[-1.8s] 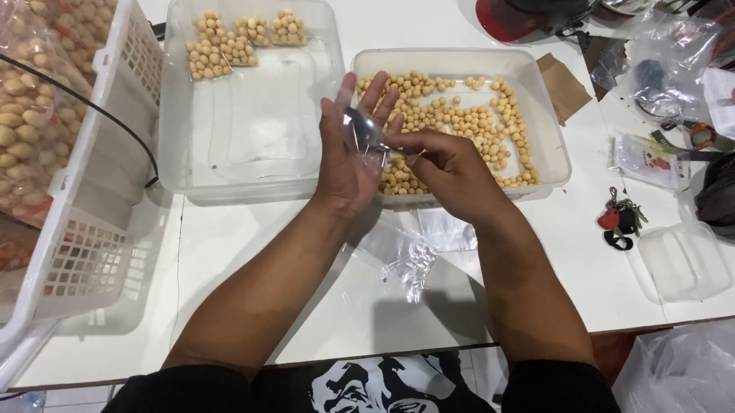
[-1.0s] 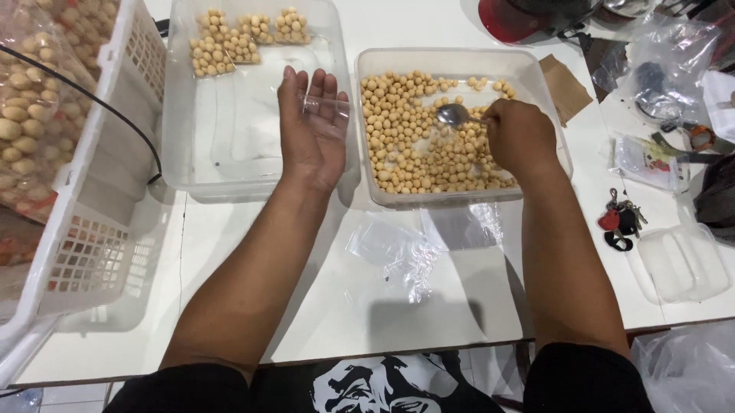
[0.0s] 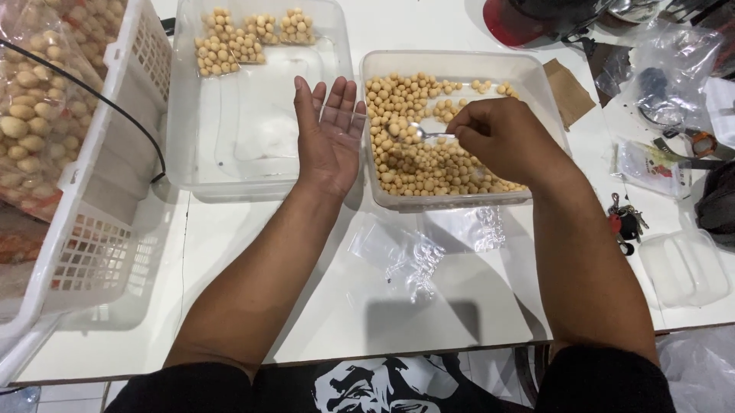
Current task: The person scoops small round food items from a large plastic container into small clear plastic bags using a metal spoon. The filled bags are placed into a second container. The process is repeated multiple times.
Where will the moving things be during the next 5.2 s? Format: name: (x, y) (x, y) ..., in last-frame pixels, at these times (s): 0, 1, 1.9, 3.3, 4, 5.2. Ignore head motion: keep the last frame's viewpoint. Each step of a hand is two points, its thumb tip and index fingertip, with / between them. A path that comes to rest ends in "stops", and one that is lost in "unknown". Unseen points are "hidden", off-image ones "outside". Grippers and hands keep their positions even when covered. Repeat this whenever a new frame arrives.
metal spoon: (424, 134) (427, 104) (404, 107) (489, 92) (434, 78) (431, 131)
small clear plastic bag: (342, 126) (361, 120) (406, 120) (364, 109) (385, 122) (358, 102)
left hand: (294, 83)/(323, 85) (331, 99)/(350, 96) (381, 125)/(407, 136) (334, 97)/(360, 104) (355, 104)/(386, 105) (339, 88)/(364, 96)
right hand: (460, 132)/(452, 141) (443, 137)/(435, 122) (433, 128)/(434, 83) (520, 93)/(514, 99) (476, 62)/(480, 82) (455, 133)/(454, 131)

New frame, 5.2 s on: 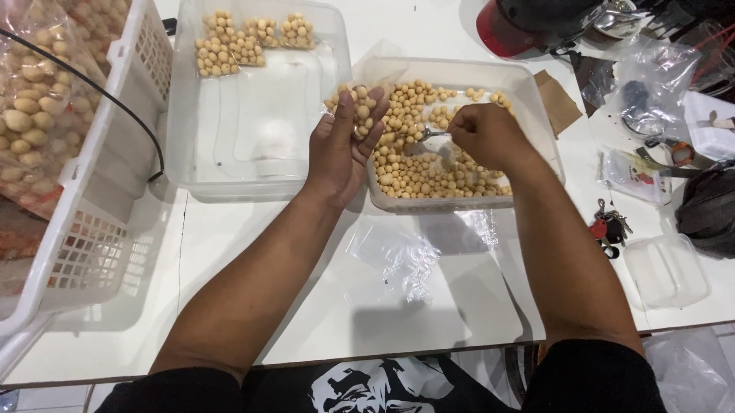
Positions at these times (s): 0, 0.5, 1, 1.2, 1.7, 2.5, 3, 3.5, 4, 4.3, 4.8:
metal spoon: (428, 134) (486, 77) (445, 89) (442, 78) (438, 72) (466, 77) (478, 84) (431, 97) (459, 85) (518, 65) (534, 65)
small clear plastic bag: (362, 103) (374, 110) (391, 113) (391, 117) (380, 118) (418, 135) (411, 136) (408, 143) (411, 125) (404, 110) (403, 119)
left hand: (344, 89)/(367, 98) (362, 100)/(379, 100) (372, 111)/(395, 111) (372, 113)/(395, 110) (380, 115)/(384, 114) (431, 166)/(417, 135) (430, 159)/(423, 128) (409, 111)/(414, 107) (427, 128)/(425, 119) (400, 126)/(396, 131) (393, 132)/(384, 131)
right hand: (453, 136)/(451, 135) (523, 71)/(518, 81) (485, 76)/(474, 79) (488, 63)/(484, 84) (432, 116)/(440, 86) (451, 96)/(440, 97) (443, 101)/(442, 99) (414, 130)/(421, 121) (434, 112)/(438, 113) (490, 87)/(490, 96) (510, 80)/(510, 95)

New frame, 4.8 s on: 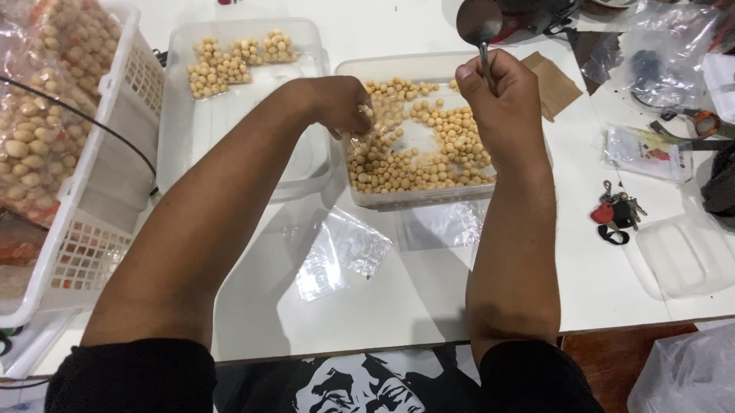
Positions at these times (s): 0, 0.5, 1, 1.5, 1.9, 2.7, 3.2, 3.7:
metal spoon: (483, 48) (482, 50) (438, 65) (470, 56) (475, 54) (423, 88) (401, 90) (415, 84)
small clear plastic bag: (374, 118) (361, 121) (368, 105) (371, 112) (365, 106) (354, 123) (345, 117) (342, 112)
left hand: (365, 131)/(359, 131) (355, 130)/(345, 133) (387, 99)/(389, 93) (361, 129)/(347, 129) (361, 123)/(346, 119) (376, 125)/(370, 123) (381, 134)/(367, 106) (369, 120)/(363, 104)
right hand: (462, 67)/(465, 82) (462, 67)/(468, 86) (421, 84)/(418, 79) (447, 75)/(443, 70) (452, 71)/(447, 67) (394, 106)/(389, 98) (371, 122)/(377, 104) (380, 108)/(381, 102)

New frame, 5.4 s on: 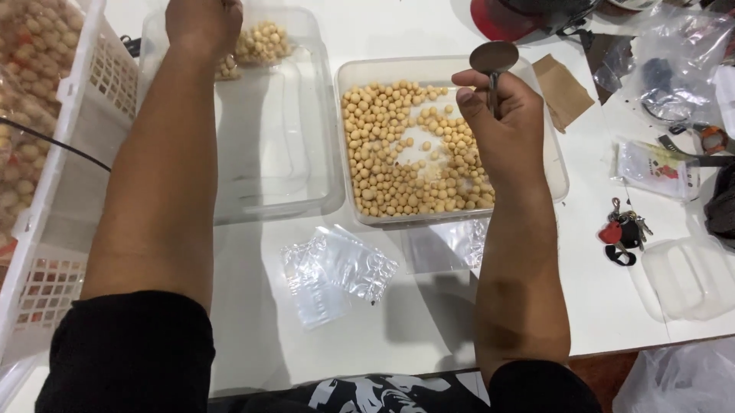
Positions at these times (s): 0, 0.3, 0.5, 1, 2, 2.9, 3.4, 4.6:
metal spoon: (494, 78) (477, 77) (480, 77) (465, 88) (378, 170) (544, 90) (449, 158) (426, 117)
small clear plastic bag: (250, 44) (254, 58) stops
small clear plastic bag: (312, 285) (312, 285) (312, 285) (323, 277) (344, 179) (406, 115) (391, 95) (401, 80)
right hand: (462, 87)/(457, 82) (459, 94)/(455, 87) (462, 91)/(460, 88) (445, 99)/(439, 99) (355, 189)/(348, 165) (493, 79)/(496, 79) (401, 133)/(404, 122) (388, 127)/(388, 97)

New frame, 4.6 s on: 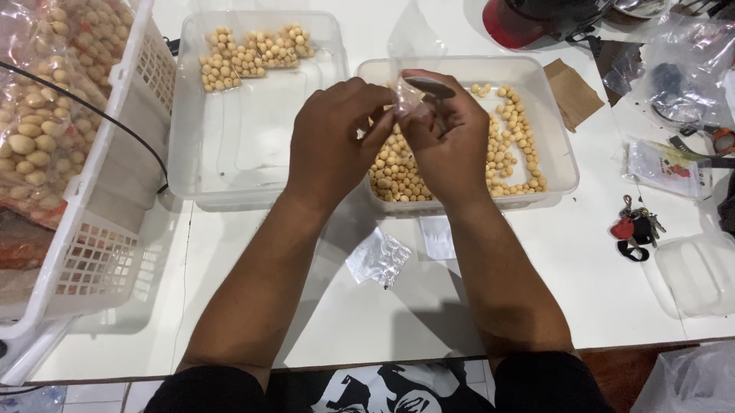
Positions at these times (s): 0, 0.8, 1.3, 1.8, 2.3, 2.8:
metal spoon: (436, 98) (454, 86) (439, 97) (426, 119) (410, 155) (467, 129)
small clear plastic bag: (413, 63) (410, 117) (376, 108) (386, 132) (397, 144) (363, 118)
left hand: (389, 112)/(391, 109) (411, 129)/(414, 92) (395, 125)/(379, 83) (401, 154)/(398, 118) (409, 169)/(401, 151) (394, 125)/(380, 102)
right hand: (401, 108)/(402, 80) (418, 106)/(421, 105) (466, 114)/(459, 113) (454, 135)/(445, 127) (437, 159)/(429, 152) (498, 129)/(486, 129)

